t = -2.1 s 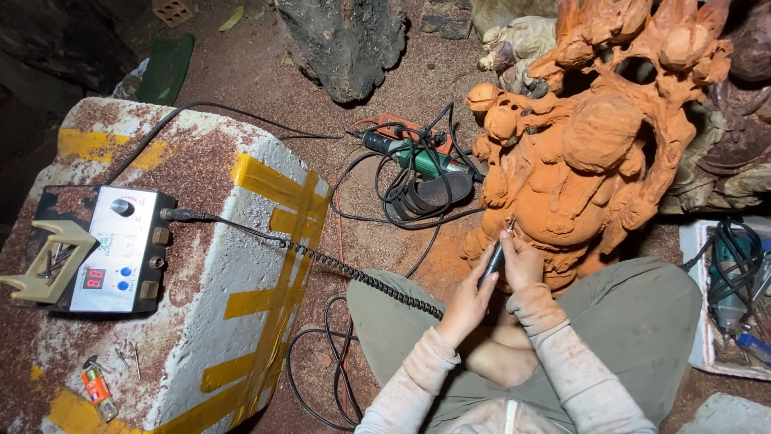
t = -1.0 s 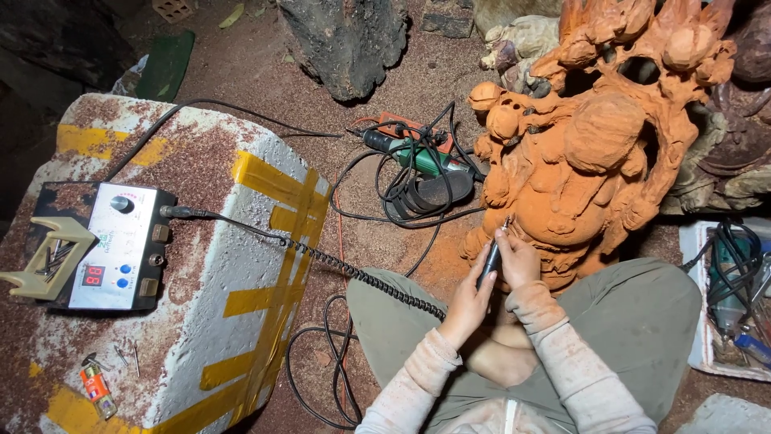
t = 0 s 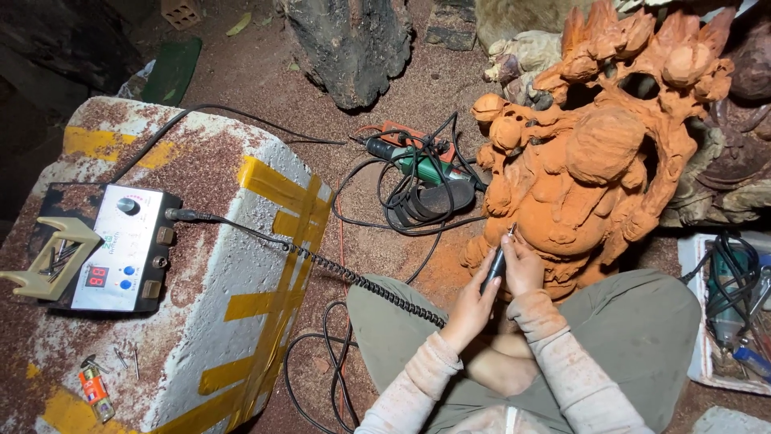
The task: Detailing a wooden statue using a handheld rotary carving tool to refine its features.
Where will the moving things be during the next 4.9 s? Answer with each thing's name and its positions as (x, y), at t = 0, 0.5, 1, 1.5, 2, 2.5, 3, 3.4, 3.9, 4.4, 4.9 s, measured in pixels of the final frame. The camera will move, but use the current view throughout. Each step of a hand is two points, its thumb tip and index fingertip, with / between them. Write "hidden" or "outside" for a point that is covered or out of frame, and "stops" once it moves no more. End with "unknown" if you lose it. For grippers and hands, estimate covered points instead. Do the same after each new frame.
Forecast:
black rotary carving handpiece with coiled cord: (496, 266) (493, 264) (496, 266) (502, 292) (510, 316) (505, 313) (515, 321) (526, 313) (518, 315) stops
left hand: (496, 280)/(494, 252) (492, 279)/(489, 252) (497, 281)/(495, 252) (502, 307)/(502, 278) (515, 336)/(509, 304) (508, 329)/(502, 297) (519, 322)/(506, 300) (523, 313)/(516, 292) (514, 315)/(509, 295) stops
right hand: (502, 239)/(497, 253) (496, 238)/(493, 254) (503, 239)/(499, 253) (507, 264)/(504, 286) (514, 286)/(517, 305) (505, 281)/(510, 295) (506, 279)/(521, 291) (518, 267)/(531, 280) (513, 271)/(531, 289) stops

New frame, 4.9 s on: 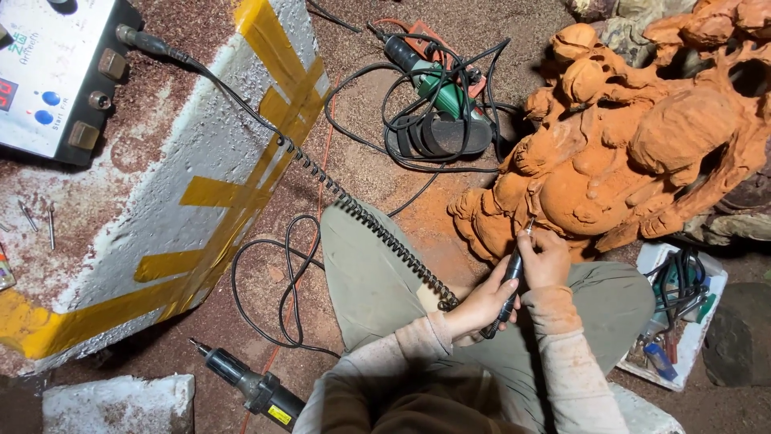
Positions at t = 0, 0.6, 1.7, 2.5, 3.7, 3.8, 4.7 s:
black rotary carving handpiece with coiled cord: (511, 277) (511, 276) (510, 275) (509, 274) (508, 261) (508, 259) (508, 255)
left hand: (514, 279)/(509, 255) (515, 277)/(511, 255) (511, 277)/(509, 255) (513, 277)/(512, 253) (507, 269)/(507, 250) (506, 268)/(506, 250) (511, 261)/(511, 242)
right hand: (519, 233)/(528, 255) (522, 233)/(531, 256) (521, 233)/(530, 254) (523, 234)/(529, 254) (521, 228)/(522, 245) (521, 227)/(522, 244) (520, 220)/(517, 235)

